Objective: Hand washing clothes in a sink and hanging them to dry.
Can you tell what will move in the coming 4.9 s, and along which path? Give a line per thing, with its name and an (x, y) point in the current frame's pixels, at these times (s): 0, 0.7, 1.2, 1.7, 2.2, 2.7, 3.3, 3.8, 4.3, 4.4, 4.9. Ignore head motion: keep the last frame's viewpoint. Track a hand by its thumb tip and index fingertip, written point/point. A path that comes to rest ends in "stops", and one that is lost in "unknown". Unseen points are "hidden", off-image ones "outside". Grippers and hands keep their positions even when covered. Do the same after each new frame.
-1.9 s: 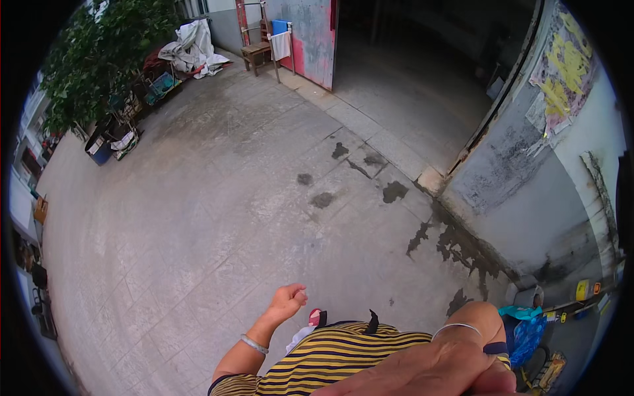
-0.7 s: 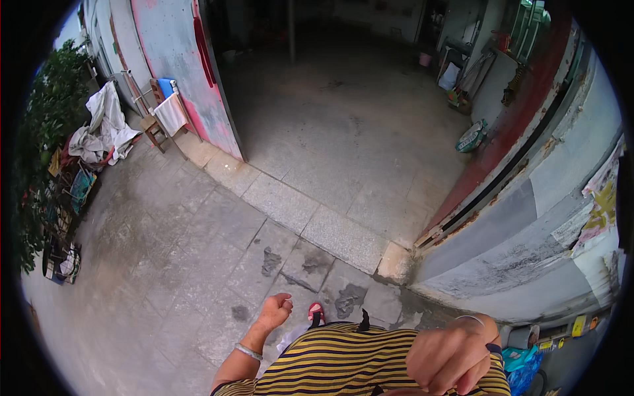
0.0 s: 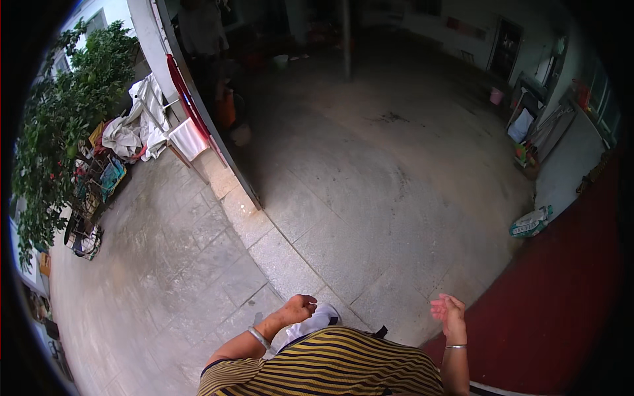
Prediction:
left hand: (315, 307)/(317, 302) (396, 168)/(395, 169) (420, 130)/(419, 133) (447, 99)/(447, 102) (460, 91)/(459, 94) (471, 80)/(470, 83) (485, 75)/(484, 77) (489, 70)/(489, 72) (500, 70)/(500, 72) (502, 70)/(502, 71) (515, 74)/(515, 76)
right hand: (451, 293)/(443, 294) (463, 275)/(462, 277) (491, 180)/(488, 183) (476, 214)/(478, 221) (497, 154)/(496, 154) (502, 126)/(501, 129) (514, 107)/(514, 109) (521, 80)/(521, 81) (540, 85)/(543, 89) stops

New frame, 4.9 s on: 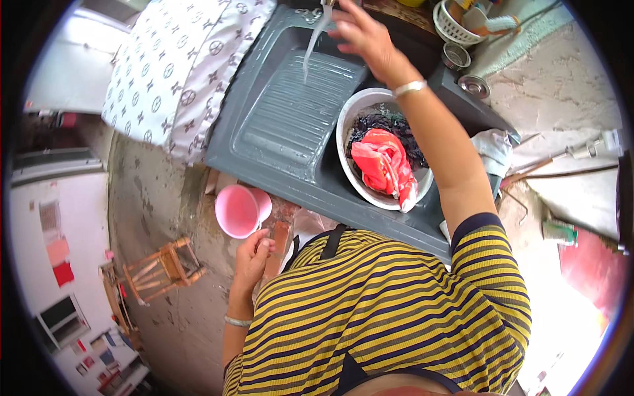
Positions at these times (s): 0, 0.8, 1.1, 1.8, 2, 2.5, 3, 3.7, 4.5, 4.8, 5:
red patterned garment: (383, 164) (364, 97) (295, 108) (309, 89) (315, 85) (316, 110) (317, 107) (319, 98) (303, 93) (317, 104) (308, 94)
curved chrome faucet spout: (329, 3) outside outside outside outside stops
left hand: (268, 240)/(270, 230) (314, 94)/(331, 98) (274, 79)/(279, 73) (280, 65)/(291, 59) (287, 83)/(290, 78) (301, 100)/(303, 93) (307, 84)/(306, 81) (302, 81)/(304, 79) (302, 63)/(300, 64) (302, 98)/(301, 96) (306, 61)/(304, 63)
right hand: (343, 23)/(338, 8) (365, 83)/(362, 61) (366, 30)/(372, 27) outside (343, 44)/(348, 39) (302, 115)/(308, 109) (305, 93)/(313, 94) (305, 102)/(311, 101) (313, 64)/(319, 62) (298, 112)/(305, 109) (317, 61)/(322, 63)

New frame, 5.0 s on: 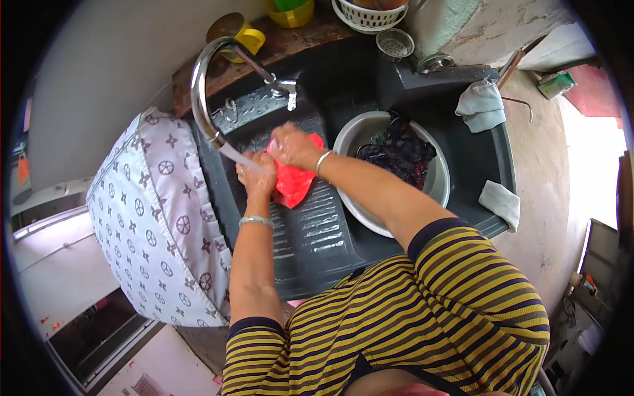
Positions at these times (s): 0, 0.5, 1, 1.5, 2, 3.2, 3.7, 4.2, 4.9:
red patterned garment: (292, 178) (290, 178) (287, 188) (291, 177) (293, 183) (302, 162) (279, 198) (304, 188) (293, 211)
left hand: (265, 151)/(264, 152) (258, 148)/(262, 156) (260, 161)/(260, 162) (265, 150)/(264, 152) (273, 157)/(265, 154) (287, 167)/(286, 173) (240, 203)/(248, 188) (298, 222)/(289, 210) (312, 198)/(302, 178)
right hand: (275, 146)/(280, 143) (267, 151)/(271, 147) (265, 158)/(272, 146) (271, 142)/(274, 136) (276, 155)/(285, 144) (291, 117)/(295, 123) (297, 182)/(283, 165) (295, 137)/(296, 119) (258, 232)/(235, 225)

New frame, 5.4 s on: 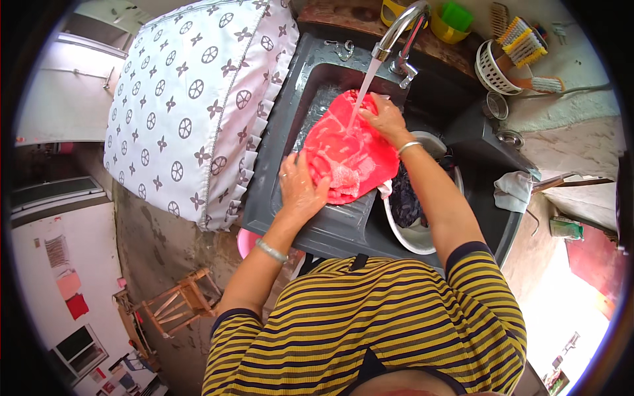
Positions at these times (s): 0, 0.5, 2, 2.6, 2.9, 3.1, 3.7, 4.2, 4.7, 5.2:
red patterned garment: (347, 150) (347, 162) (347, 150) (347, 162) (350, 165) (349, 160) (348, 144) stops
left hand: (327, 183)/(309, 166) (351, 174)/(340, 141) (319, 128)/(343, 123) (350, 185)/(329, 153) (355, 183)/(332, 148) (354, 177)/(330, 145) (343, 152)/(335, 135) (343, 152)/(339, 143) (343, 137)/(337, 133) (341, 136)/(339, 133)
right hand: (354, 112)/(360, 91) (332, 123)/(339, 122) (357, 197)/(353, 187) (336, 117)/(344, 105) (332, 160)/(335, 148) (333, 117)/(335, 105) (348, 104)/(349, 95) (345, 159)/(347, 154) (345, 142)/(346, 133) (342, 148)/(348, 139)

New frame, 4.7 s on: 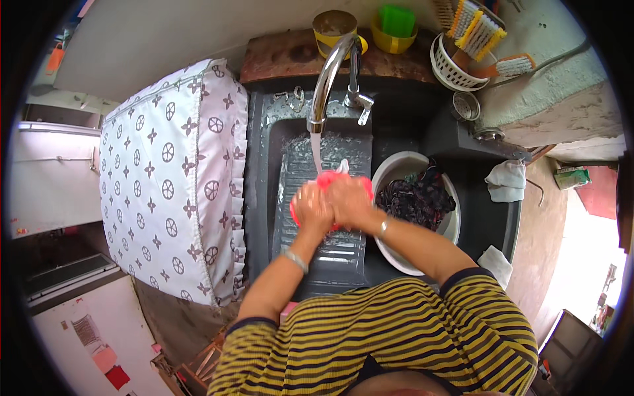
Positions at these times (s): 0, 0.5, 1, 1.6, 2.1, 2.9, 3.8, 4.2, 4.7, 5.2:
red patterned garment: (332, 190) (330, 190) (333, 184) (327, 178) (332, 177) (331, 202) (329, 198) (326, 195) (320, 175) (332, 196)
left hand: (326, 185)/(321, 180) (325, 183)/(322, 181) (318, 174)/(319, 174) (318, 164)/(314, 165) (316, 160)/(308, 148) (325, 195)/(326, 198) (321, 202)/(318, 187) (321, 187)/(322, 185) (301, 156)/(304, 152) (310, 174)/(305, 173)
right hand: (330, 189)/(329, 179) (329, 194)/(333, 183) (335, 195)/(332, 181) (327, 153)/(329, 148) (329, 152)/(333, 148) (331, 205)/(330, 197) (331, 217)/(331, 203) (328, 198)/(331, 190) (330, 137)/(333, 135) (315, 183)/(319, 174)

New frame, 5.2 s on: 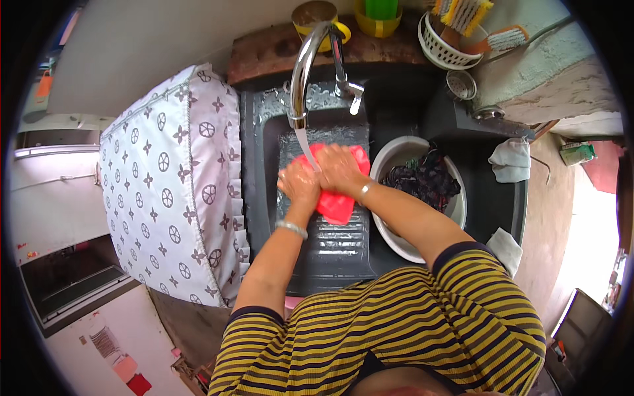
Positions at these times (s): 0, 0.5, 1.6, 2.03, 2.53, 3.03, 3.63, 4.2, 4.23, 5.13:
red patterned garment: (335, 186) (332, 186) (325, 166) (323, 174) (330, 187) (335, 185) (328, 191) (336, 260) (336, 259) (326, 177)
left hand: (311, 166)/(307, 165) (305, 153)/(305, 150) (307, 143)/(305, 144) (306, 140)/(303, 146) (332, 191)/(329, 184) (317, 152)/(319, 162) (310, 207)/(304, 187) (280, 249)/(266, 205) (281, 246)/(267, 203) (281, 190)/(301, 169)
right hand: (316, 174)/(321, 165) (316, 162)/(320, 156) (320, 147)/(322, 136) (318, 148)/(323, 140) (334, 199)/(331, 186) (320, 158)/(325, 156) (365, 136)/(355, 146) (428, 162)/(390, 172) (425, 161)/(387, 172) (338, 156)/(336, 143)

